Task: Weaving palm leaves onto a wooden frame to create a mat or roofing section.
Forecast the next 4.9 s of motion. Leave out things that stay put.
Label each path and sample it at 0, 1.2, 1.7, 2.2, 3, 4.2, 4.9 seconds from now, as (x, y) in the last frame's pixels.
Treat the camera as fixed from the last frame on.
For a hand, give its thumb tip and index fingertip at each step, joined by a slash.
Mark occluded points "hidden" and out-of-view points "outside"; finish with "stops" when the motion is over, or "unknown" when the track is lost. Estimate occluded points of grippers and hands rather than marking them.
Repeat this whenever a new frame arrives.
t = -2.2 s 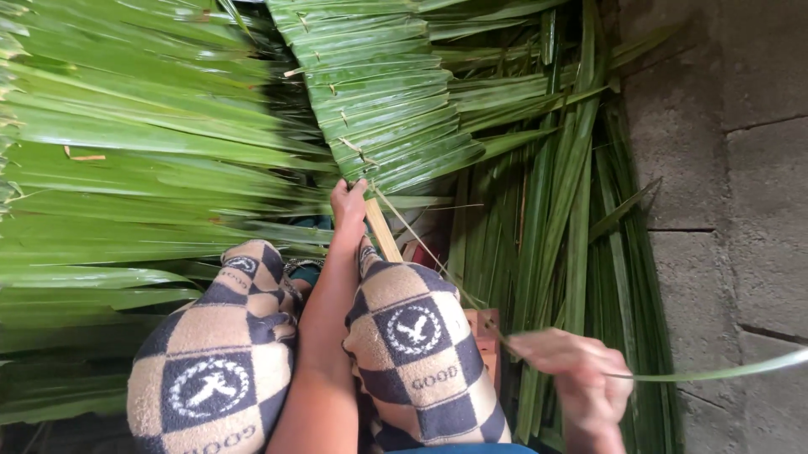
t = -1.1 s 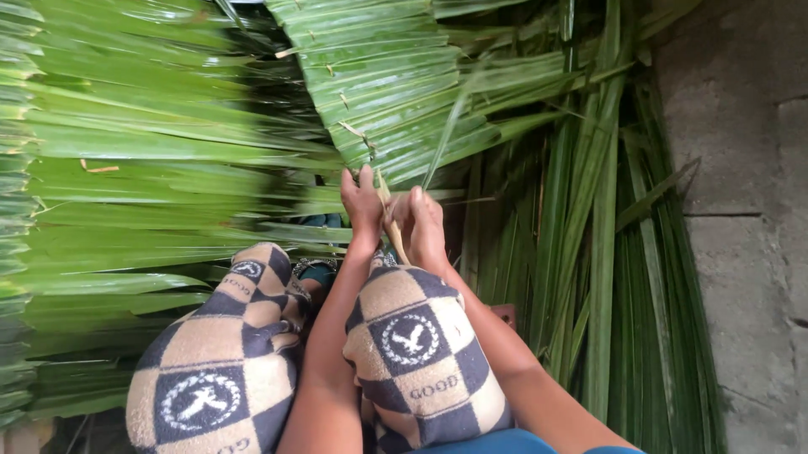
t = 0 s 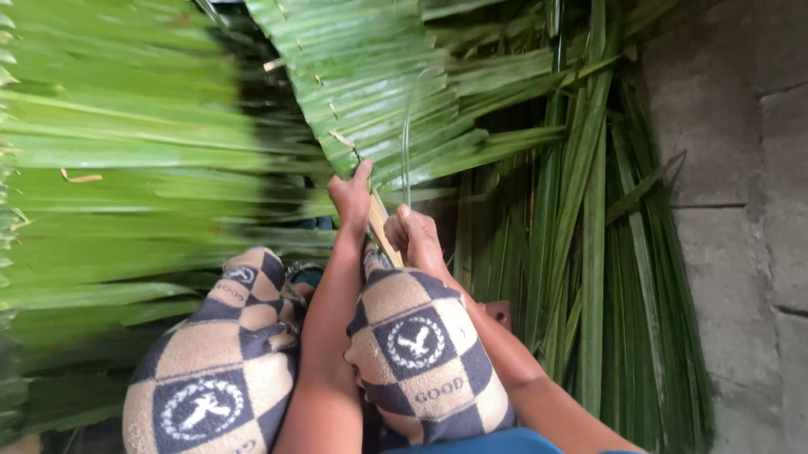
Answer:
woven palm leaf panel on bamboo slat: (364, 78) (421, 75) (421, 75) (421, 75) (349, 45) outside outside
long thin stitching strip: (405, 145) (638, 47) (797, 37) (506, 123) (672, 118) (725, 180) (725, 180)
left hand: (372, 162)/(360, 166) (582, 122)/(582, 126) outside/(459, 22) outside/(564, 10) (347, 154)/(338, 155) (347, 87)/(342, 86) (273, 103)/(268, 101)
right hand: (404, 209)/(409, 244) (697, 68)/outside outside outside (356, 122)/(352, 117) unknown

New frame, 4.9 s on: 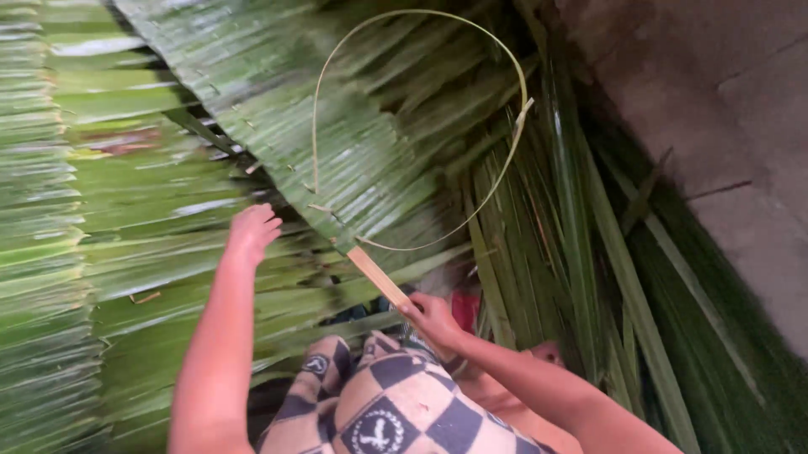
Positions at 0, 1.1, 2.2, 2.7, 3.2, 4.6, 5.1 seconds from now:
woven palm leaf panel on bamboo slat: (284, 95) (344, 148) stops
pair of long green palm leaves: hidden (647, 252) (526, 206) (570, 131) (574, 119) (478, 135) (459, 132)
left hand: (265, 207)/(265, 205) (566, 276)/(583, 248) (517, 153)/(513, 146) (549, 199)/(547, 185) (579, 201)/(577, 182) (486, 166)/(472, 145) (450, 162)/(439, 143)
right hand: (403, 309)/(407, 315) (636, 317)/(654, 307) (584, 313)/(591, 313) (625, 243)/(619, 230) (599, 232)/(599, 218) (570, 250)/(573, 245) (559, 252)/(562, 241)

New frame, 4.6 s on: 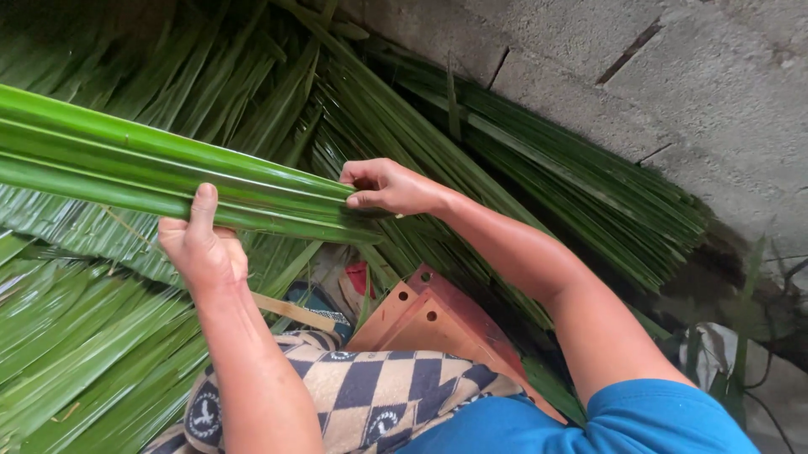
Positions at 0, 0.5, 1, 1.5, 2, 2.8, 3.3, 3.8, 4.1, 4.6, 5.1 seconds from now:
long thin stitching strip: (159, 207) (159, 207) (159, 207) (159, 207) (226, 254) (253, 213) stops
pair of long green palm leaves: (164, 170) (160, 175) (84, 295) (250, 327) (292, 307) (291, 305) (294, 306) (287, 303) (287, 303) (284, 309) (283, 309)
left hand: (208, 186)/(181, 178) (196, 197)/(172, 188) (25, 399)/outside (250, 351)/(233, 338) (280, 334)/(284, 328) (277, 324)/(281, 322) (280, 330)/(282, 325) (277, 326)/(280, 321) (279, 324)/(278, 322) (270, 328)/(272, 326) (272, 328)/(273, 326)
right hand: (349, 205)/(350, 199) (342, 212)/(341, 200) (286, 224)/(284, 215) (298, 262)/(289, 250) (321, 261)/(328, 259) (303, 274)/(309, 269) (308, 264)/(313, 261) (296, 260)/(301, 255) (299, 260)/(304, 255) (289, 298)/(296, 288) (281, 299)/(286, 286)

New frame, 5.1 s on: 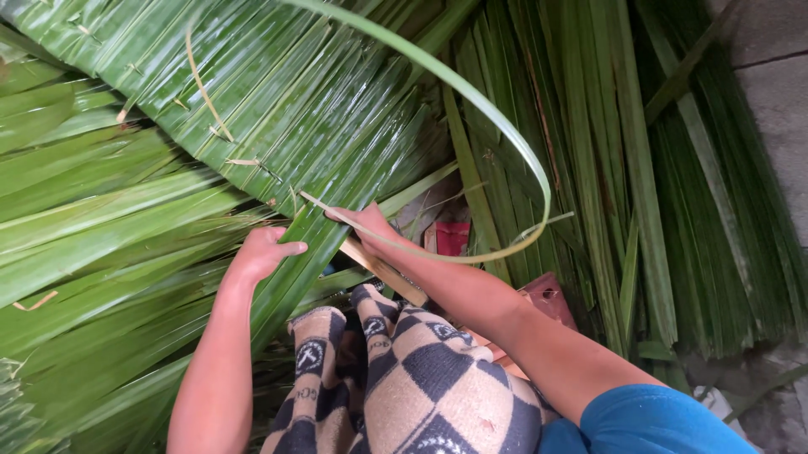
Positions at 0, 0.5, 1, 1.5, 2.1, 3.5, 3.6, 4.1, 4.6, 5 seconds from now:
woven palm leaf panel on bamboo slat: (240, 76) (202, 18) (192, 19) (235, 26) (275, 6) (226, 30) (233, 35) (210, 64) (214, 87) (217, 104)
pair of long green palm leaves: (322, 230) (319, 226) (323, 224) (324, 227) (335, 217) (394, 161) (394, 156) (393, 156) (385, 160) (389, 167)
left hand: (308, 252)/(300, 245) (310, 249)/(307, 241) (312, 246)/(308, 240) (316, 244)/(307, 235) (366, 252)/(317, 228) (342, 218)/(335, 207) (338, 214)/(331, 205) (334, 211)/(327, 204) (310, 219)/(316, 216) (314, 220)/(317, 218)
right hand: (325, 217)/(330, 201) (327, 219)/(336, 200) (330, 214)/(337, 203) (329, 214)/(336, 200) (348, 197)/(357, 186) (445, 200)/(452, 194) (377, 234)/(387, 234) (356, 185)/(365, 184) (351, 183)/(360, 186) (350, 188)/(364, 191)

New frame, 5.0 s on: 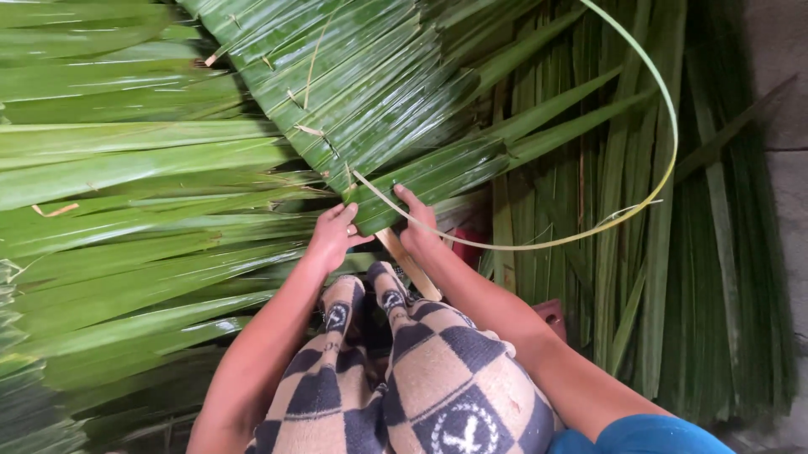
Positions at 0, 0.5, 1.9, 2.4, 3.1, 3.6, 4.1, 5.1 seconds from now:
woven palm leaf panel on bamboo slat: (341, 69) (345, 76) (356, 86) (375, 57) (394, 146) (386, 131) (356, 112) (361, 121)
pair of long green palm leaves: (436, 174) (430, 160) (430, 155) (456, 82) (447, 166) (467, 185) (455, 185) (455, 177)
left hand: (354, 204)/(354, 204) (346, 193)/(346, 192) (349, 188)/(337, 185) (317, 121)/(326, 122) (359, 182)/(354, 178) (379, 226)/(374, 222) (372, 231)/(367, 233) (369, 232)/(373, 229)
right hand: (394, 183)/(402, 191) (386, 171)/(398, 174) (389, 165)/(391, 168) (409, 82)/(385, 85) (416, 160)/(410, 166) (422, 198)/(424, 200) (417, 198)/(424, 200) (412, 189)/(424, 192)

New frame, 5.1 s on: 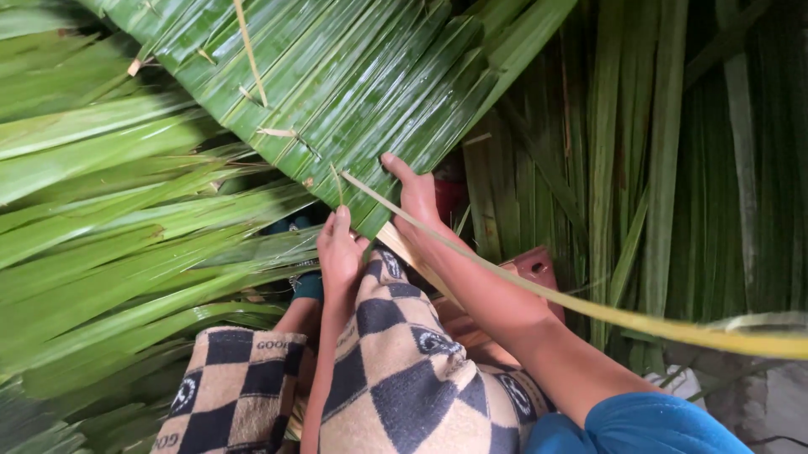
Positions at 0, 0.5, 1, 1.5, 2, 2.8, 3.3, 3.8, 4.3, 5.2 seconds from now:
woven palm leaf panel on bamboo slat: (309, 76) (311, 78) (312, 80) (309, 82) (301, 72) (287, 69) (296, 72) (298, 73) (307, 80) (301, 76)
pair of long green palm leaves: (436, 132) (426, 139) (433, 134) (435, 141) (450, 141) (456, 148) (446, 141) (436, 142) (435, 139) (430, 127)
left hand: (344, 210)/(349, 204) (348, 217)/(361, 227) (359, 224)/(362, 222) (358, 213)/(354, 205) (351, 206)/(348, 190) (332, 198)/(350, 184) (348, 210)/(343, 196) (343, 209)/(345, 205) (346, 222)/(356, 225) (352, 207)/(359, 205)
right hand: (385, 157)/(401, 156) (390, 154)/(403, 154) (393, 152)/(406, 152) (389, 164)/(407, 154) (394, 179)/(412, 168) (398, 197)/(410, 177) (403, 184)/(413, 175) (400, 163)/(413, 159) (393, 152)/(409, 149) (381, 151)/(395, 154)

